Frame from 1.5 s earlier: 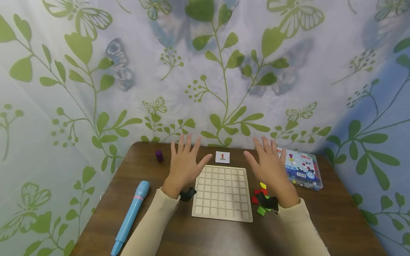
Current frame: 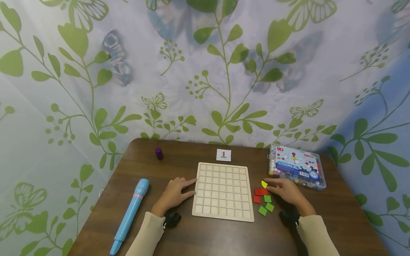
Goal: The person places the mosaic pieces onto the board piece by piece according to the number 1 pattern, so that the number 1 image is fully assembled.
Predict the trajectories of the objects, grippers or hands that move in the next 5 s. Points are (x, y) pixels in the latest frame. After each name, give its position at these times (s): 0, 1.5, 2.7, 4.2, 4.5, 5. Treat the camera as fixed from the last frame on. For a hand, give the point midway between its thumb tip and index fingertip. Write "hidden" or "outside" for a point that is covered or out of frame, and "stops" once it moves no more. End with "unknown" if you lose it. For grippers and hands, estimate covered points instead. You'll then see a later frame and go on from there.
yellow triangular mosaic piece: (264, 184) (262, 184) (253, 175) (216, 172) stops
right hand: (268, 185) (265, 186) (255, 177) (218, 173) (218, 174) (221, 170)

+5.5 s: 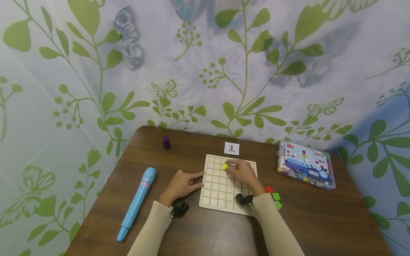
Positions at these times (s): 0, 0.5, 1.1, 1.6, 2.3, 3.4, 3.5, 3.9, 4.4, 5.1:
right hand: (228, 166) (228, 167) (228, 168) (228, 167) (244, 163) (277, 190) (276, 191) (274, 191) (275, 191) (276, 187)

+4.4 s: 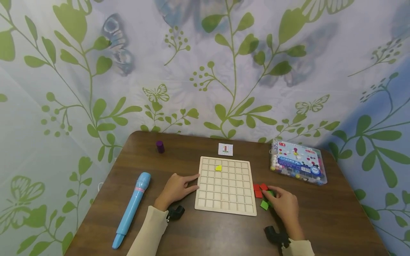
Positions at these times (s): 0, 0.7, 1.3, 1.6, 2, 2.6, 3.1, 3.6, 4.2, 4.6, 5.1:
red square mosaic piece: (263, 187) (264, 183) (244, 171) (235, 170) (230, 170) (226, 169) stops
right hand: (269, 189) (270, 185) (249, 172) (240, 171) (234, 171) (231, 169) (230, 169) (229, 169) (243, 170) (260, 183) (265, 195)

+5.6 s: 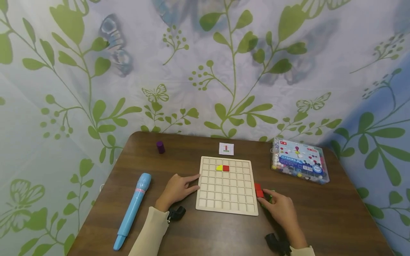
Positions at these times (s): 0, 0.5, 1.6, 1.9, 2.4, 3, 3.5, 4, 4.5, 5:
red square mosaic piece: (259, 193) (260, 193) (262, 192) (260, 189) (242, 178) (228, 172) stops
right hand: (263, 195) (263, 194) (266, 192) (262, 189) (245, 178) (231, 172) stops

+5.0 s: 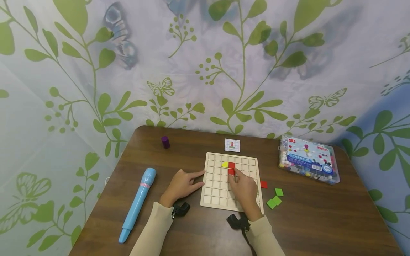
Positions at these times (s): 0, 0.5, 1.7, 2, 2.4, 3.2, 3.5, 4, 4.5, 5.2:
red square mosaic piece: (264, 185) (264, 185) (264, 185) (265, 185) (264, 184) (266, 184) (269, 184) (271, 182) (263, 181) (241, 181)
right hand: (236, 172) (247, 172) (271, 185) (269, 186) (268, 185) (269, 185) (272, 184) (274, 183) (266, 182) (244, 182)

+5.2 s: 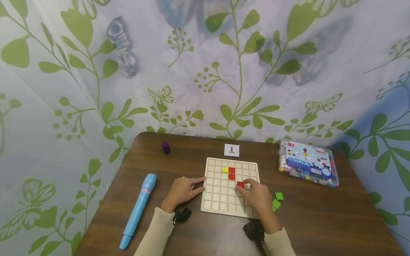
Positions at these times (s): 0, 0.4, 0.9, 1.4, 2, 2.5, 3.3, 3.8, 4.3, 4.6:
red square mosaic piece: (241, 185) (235, 184) stops
right hand: (243, 186) (237, 186) (235, 186) (235, 186) (235, 186) (248, 189) (275, 212) (277, 213) stops

